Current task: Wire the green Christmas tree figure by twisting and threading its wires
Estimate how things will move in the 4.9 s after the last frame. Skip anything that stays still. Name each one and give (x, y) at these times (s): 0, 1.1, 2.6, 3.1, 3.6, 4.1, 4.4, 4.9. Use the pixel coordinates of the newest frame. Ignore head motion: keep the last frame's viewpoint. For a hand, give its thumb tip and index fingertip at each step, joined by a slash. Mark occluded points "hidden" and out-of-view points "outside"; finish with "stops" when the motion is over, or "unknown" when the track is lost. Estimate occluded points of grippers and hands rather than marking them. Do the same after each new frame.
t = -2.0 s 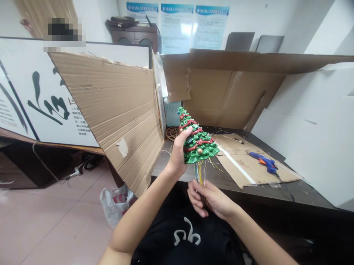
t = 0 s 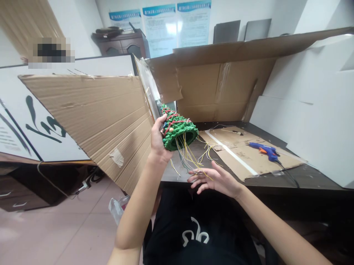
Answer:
green Christmas tree figure: (177, 129) (185, 143) (199, 158) stops
yellow and white wire pair: hidden hidden hidden (215, 144) (248, 142) (200, 251) (182, 235) (182, 215)
left hand: (168, 114)/(172, 118) (181, 136)/(182, 134) (208, 160)/(198, 150) (208, 165)/(192, 148) (201, 200)/(204, 190) (186, 226)/(212, 246) (156, 189)/(158, 215) (135, 187)/(139, 202)
right hand: (209, 160)/(190, 174) (207, 157)/(214, 157) (208, 163)/(210, 160) (219, 143)/(220, 143) (255, 164)/(263, 147) (223, 260)/(211, 257) (211, 258)/(200, 240) (218, 217)/(224, 229)

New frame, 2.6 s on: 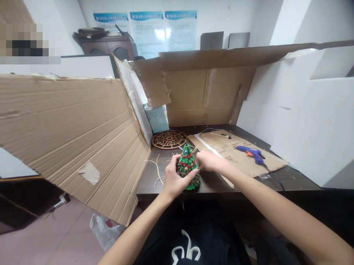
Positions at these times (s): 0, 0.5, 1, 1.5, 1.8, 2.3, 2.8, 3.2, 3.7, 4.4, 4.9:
yellow and white wire pair: hidden (204, 152) (236, 151) outside (169, 264) (170, 238) (197, 247) (194, 230) (190, 243) (191, 243) (191, 221)
left hand: (197, 170)/(186, 159) (197, 175)/(181, 157) (188, 223)/(191, 212) (170, 260)/outside (137, 212)/(140, 243) (111, 211)/(117, 229) (181, 248)/(185, 237) (184, 251)/outside (172, 250)/outside (169, 245)/outside (171, 238)/(173, 258)
right hand: (199, 170)/(201, 168) (208, 151)/(209, 150) (244, 176)/(251, 157) outside outside/(191, 264) (210, 234)/(216, 247) (199, 234)/(214, 244) (207, 210)/(214, 222) (172, 256)/(165, 249) (177, 257)/(170, 250) (184, 227)/(177, 221)

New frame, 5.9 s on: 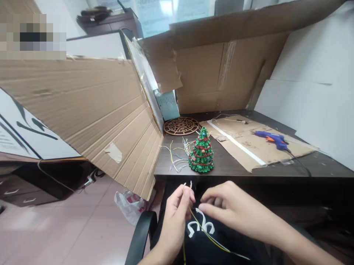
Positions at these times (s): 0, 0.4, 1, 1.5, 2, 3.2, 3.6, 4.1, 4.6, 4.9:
yellow and white wire pair: (202, 228) (197, 225) (199, 200) (197, 136) (195, 112) (196, 153) (196, 181) (197, 192) (203, 189) (212, 193)
left hand: (192, 189)/(193, 202) (198, 195)/(205, 216) (204, 201)/(205, 220) (194, 170)/(204, 194) (191, 162)/(194, 187) (199, 173)/(202, 157) (163, 175)/(167, 162) (192, 195)/(202, 212) (194, 196)/(201, 216) (198, 200)/(202, 220)
right hand: (198, 209)/(201, 212) (196, 192)/(193, 196) (197, 196)/(195, 194) (200, 94)/(199, 100) (197, 52)/(200, 64) (190, 117)/(193, 118) (208, 157)/(211, 160) (203, 182)/(202, 183) (209, 183)/(206, 183) (201, 203)/(195, 201)

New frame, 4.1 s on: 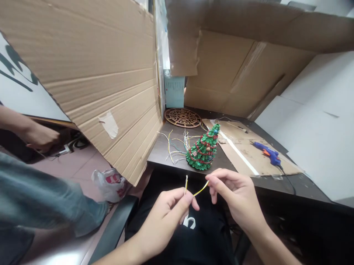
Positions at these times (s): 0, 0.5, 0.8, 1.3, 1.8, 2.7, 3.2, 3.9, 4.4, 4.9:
yellow and white wire pair: (199, 191) (206, 189) (216, 195) (213, 193) (222, 187) (228, 165) (226, 168) (227, 168) (224, 174) (224, 179)
left hand: (193, 193)/(198, 212) (195, 195)/(196, 216) (199, 200)/(197, 221) (196, 196)/(196, 217) (197, 188)/(198, 205) (204, 167)/(200, 173) (200, 165)/(196, 169) (201, 167)/(196, 173) (203, 173)/(202, 177) (203, 177)/(200, 184)
right hand: (209, 182)/(207, 183) (214, 184)/(213, 184) (201, 203)/(197, 200) (202, 196)/(200, 198) (208, 188)/(206, 189) (212, 166)/(211, 166) (212, 168)/(208, 167) (210, 167)/(206, 167) (203, 173)/(202, 173) (205, 178)/(204, 179)

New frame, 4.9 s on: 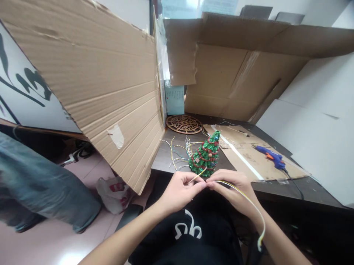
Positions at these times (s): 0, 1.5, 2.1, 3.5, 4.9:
green Christmas tree figure: (206, 156) (215, 155) (214, 154) stops
yellow and white wire pair: (228, 185) (248, 180) (241, 182) (234, 184) (234, 179)
left hand: (207, 184)/(204, 190) (218, 170)/(205, 153) (215, 170)/(204, 153) (214, 168)/(204, 153) (213, 168)/(203, 152)
right hand: (209, 184)/(208, 186) (232, 167)/(230, 166) (227, 168)/(225, 169) (223, 170)/(219, 165) (222, 167)/(220, 165)

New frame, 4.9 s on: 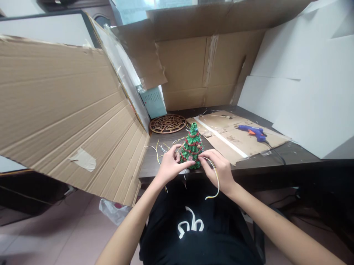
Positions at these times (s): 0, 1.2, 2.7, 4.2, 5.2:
green Christmas tree figure: (191, 147) (190, 142) (183, 146) (190, 141) (189, 136)
yellow and white wire pair: (214, 168) (210, 160) (208, 152) (225, 134) (231, 153)
left hand: (195, 162)/(185, 149) (196, 152)/(186, 146) (195, 137)/(183, 138) (200, 142)/(202, 141) (204, 149)/(203, 154)
right hand: (202, 159)/(199, 158) (198, 152)/(196, 152) (196, 144)/(199, 149) (203, 137)/(202, 140) (207, 151)/(208, 151)

